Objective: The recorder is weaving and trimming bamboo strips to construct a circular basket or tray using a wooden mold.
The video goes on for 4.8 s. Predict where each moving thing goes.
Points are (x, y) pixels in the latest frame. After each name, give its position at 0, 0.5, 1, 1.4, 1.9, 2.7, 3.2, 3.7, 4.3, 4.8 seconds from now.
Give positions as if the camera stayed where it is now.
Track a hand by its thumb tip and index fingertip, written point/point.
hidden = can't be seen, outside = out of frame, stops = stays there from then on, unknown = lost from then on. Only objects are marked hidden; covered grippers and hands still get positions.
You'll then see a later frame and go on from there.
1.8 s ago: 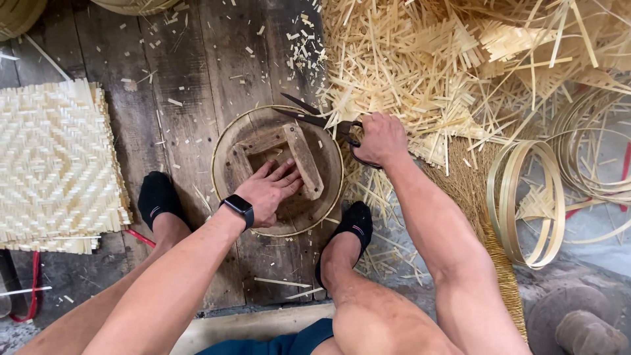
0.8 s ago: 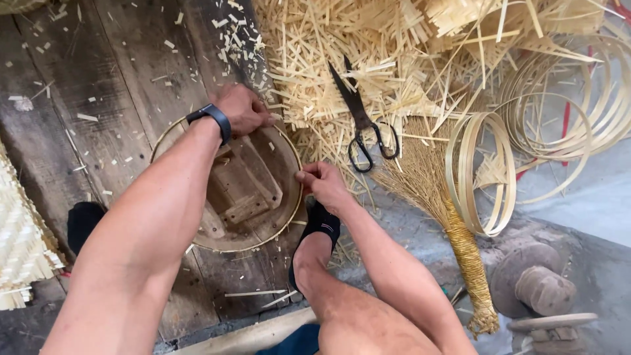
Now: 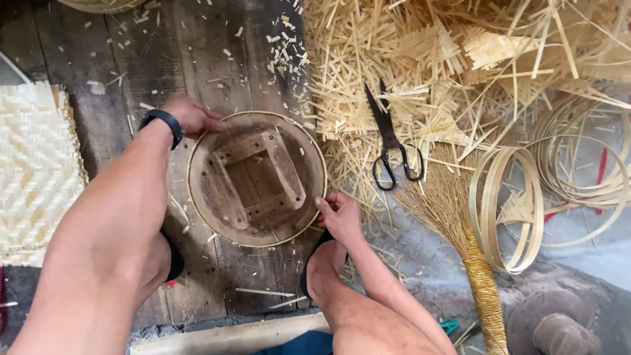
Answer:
round wooden mold: (257, 178) (257, 175) (265, 160) (258, 159) (291, 183) (295, 186) (251, 167) stops
round woven bamboo tray: (257, 178) (257, 175) (266, 160) (259, 159) (275, 149) (218, 138) (263, 138) (249, 121) outside hidden
left hand: (222, 126)/(217, 120) (195, 177)/(194, 178) (242, 218)/(231, 215) (236, 213)/(229, 203) (238, 221)/(216, 168) (118, 94)/(132, 113) (194, 94)/(198, 100) (298, 200)/(302, 182) (111, 158)/(144, 118) outside
right hand: (317, 198)/(320, 202) (317, 196)/(321, 194) (316, 197)/(321, 196) (315, 186)/(333, 173) (325, 161)/(298, 144) (316, 207)/(304, 207) (346, 162)/(353, 171) (337, 205)/(346, 189) (395, 175)/(410, 164) (324, 221)/(324, 216)

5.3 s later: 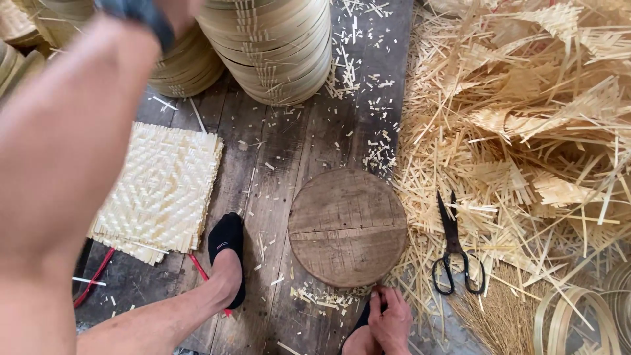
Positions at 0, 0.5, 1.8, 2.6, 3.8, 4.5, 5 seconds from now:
square woven bamboo mat: (153, 187) (153, 187) (137, 190) (142, 187) (344, 214) (374, 236) (345, 208)
left hand: (247, 131)/(235, 87) (211, 219)/(167, 200) (206, 213)/(170, 200) (185, 209)/(175, 213) (293, 208)/(287, 206) (346, 270)/(347, 264) (299, 206)/(288, 203)
right hand: (377, 292)/(378, 290) (352, 273)/(346, 283) (348, 282)/(342, 289) (353, 280)/(347, 286) (399, 245)/(411, 242) (344, 250)/(352, 224) (363, 246)/(374, 221)

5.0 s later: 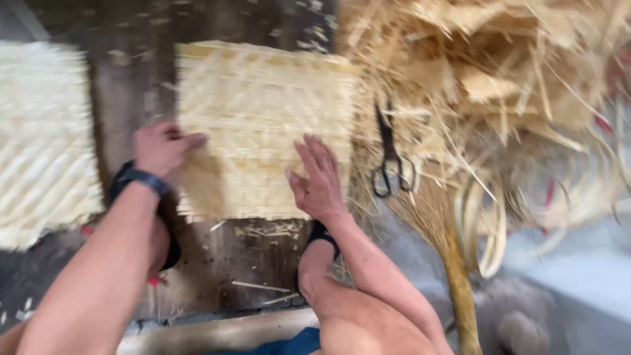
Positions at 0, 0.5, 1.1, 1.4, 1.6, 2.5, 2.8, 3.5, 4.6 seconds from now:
square woven bamboo mat: (264, 131) (254, 121) (277, 144) stops
bamboo hoop: hidden (508, 219) (585, 185) (353, 123) (321, 137) (313, 137) (306, 181) (264, 132) (278, 136)
left hand: (204, 138)/(188, 136) (203, 133)/(190, 127) (303, 112)/(310, 126) (232, 76)/(258, 79) (202, 86)/(229, 95) (200, 102)/(207, 128) (213, 111)/(217, 141) (166, 107)/(174, 118) (206, 140)/(198, 133)
right hand: (295, 173)/(303, 142) (489, 249)/(492, 244) (471, 241)/(462, 228) (453, 177)/(480, 138) (452, 107)/(419, 119) (440, 114)/(425, 146) (405, 112)/(391, 142) (346, 138)/(353, 129) (346, 147)/(352, 145)

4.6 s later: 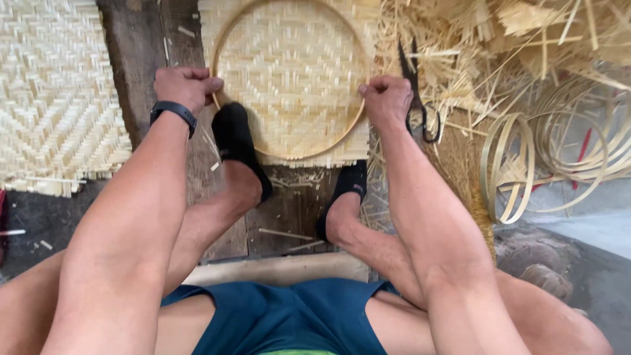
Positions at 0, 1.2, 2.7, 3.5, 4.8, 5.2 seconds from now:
round wooden mold: hidden hidden hidden hidden (274, 110) (294, 93)
square woven bamboo mat: (290, 79) (303, 52) (290, 82) (292, 90) (302, 67) (309, 87)
bamboo hoop: (290, 77) (307, 69) (287, 94) (286, 99) (278, 73) (292, 92)
left hand: (216, 80)/(208, 73) outside (297, 3)/(288, 16) (247, 15)/(243, 30) (147, 66)/(181, 52) (230, 71)/(220, 61)
right hand: (362, 90)/(368, 87) (266, 150)/(270, 106) (348, 36)/(342, 68) (357, 43)/(353, 68) (391, 92)/(360, 90) (378, 95)/(364, 95)

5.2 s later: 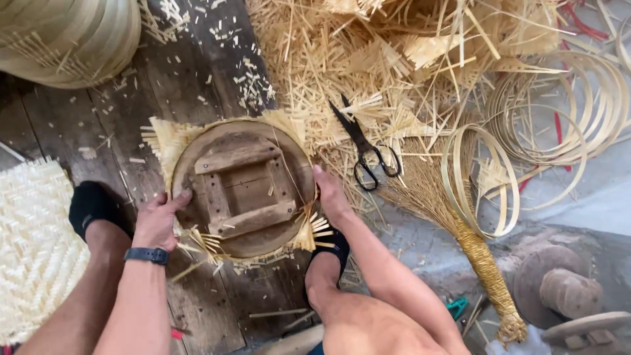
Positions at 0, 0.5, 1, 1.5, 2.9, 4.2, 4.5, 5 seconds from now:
large black scissors: (361, 142) (347, 160) (312, 186) (288, 167) (304, 166) (314, 164) (287, 158) (295, 155)
round wooden mold: (244, 188) (231, 210) (244, 211) (241, 208) (241, 208) (238, 207) (237, 209) (240, 202)
square woven bamboo mat: (242, 188) (231, 210) (244, 211) (241, 208) (241, 208) (238, 207) (237, 209) (240, 202)
bamboo hoop: (242, 188) (231, 210) (244, 211) (241, 208) (241, 208) (238, 207) (237, 209) (240, 202)
left hand: (182, 192)/(176, 183) (238, 164)/(181, 195) (282, 195)/(233, 173) (279, 198)/(234, 170) (284, 200)/(234, 184) (258, 254)/(257, 199) (251, 256)/(257, 204) (285, 206)/(239, 176)
right hand: (316, 165)/(309, 165) (359, 193)/(370, 177) (327, 205)/(343, 194) (310, 177)/(330, 165) (317, 178)/(328, 158) (338, 178)/(346, 166) (318, 169)/(328, 157) (317, 173)/(326, 157)

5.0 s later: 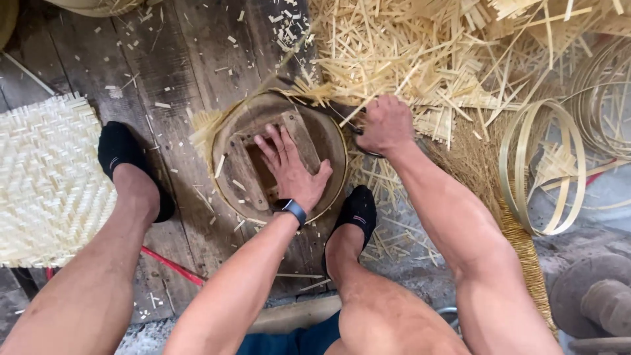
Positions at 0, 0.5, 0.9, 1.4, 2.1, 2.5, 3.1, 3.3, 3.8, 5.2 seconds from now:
large black scissors: (345, 111) (330, 113) (338, 117) (343, 118) (353, 123) (331, 113) (426, 174) (408, 182) (446, 112) (417, 153)
round wooden mold: (280, 158) (276, 162) (266, 159) (274, 159) (273, 162) (275, 165) (278, 164) (279, 165) stops
square woven bamboo mat: (280, 158) (276, 162) (266, 159) (274, 159) (273, 162) (275, 165) (278, 164) (279, 165) stops
bamboo hoop: (280, 158) (276, 162) (266, 159) (274, 159) (273, 162) (275, 165) (278, 164) (279, 165) stops
left hand: (327, 168)/(281, 129) (310, 195)/(293, 138) (319, 146)/(271, 137) (326, 167)/(280, 136) (312, 203)/(292, 151) (300, 218)/(298, 162) (288, 222)/(302, 171) (289, 221)/(300, 171) (294, 213)/(301, 172) (238, 115)/(231, 115)
right hand: (366, 134)/(380, 118) (367, 132)/(375, 116) (353, 136)/(377, 117) (363, 128)/(377, 118) (371, 133)/(387, 127) (359, 130)/(369, 116) (419, 187)/(436, 190) (420, 186)/(436, 183) (431, 131)/(455, 148) (341, 185)/(349, 177)

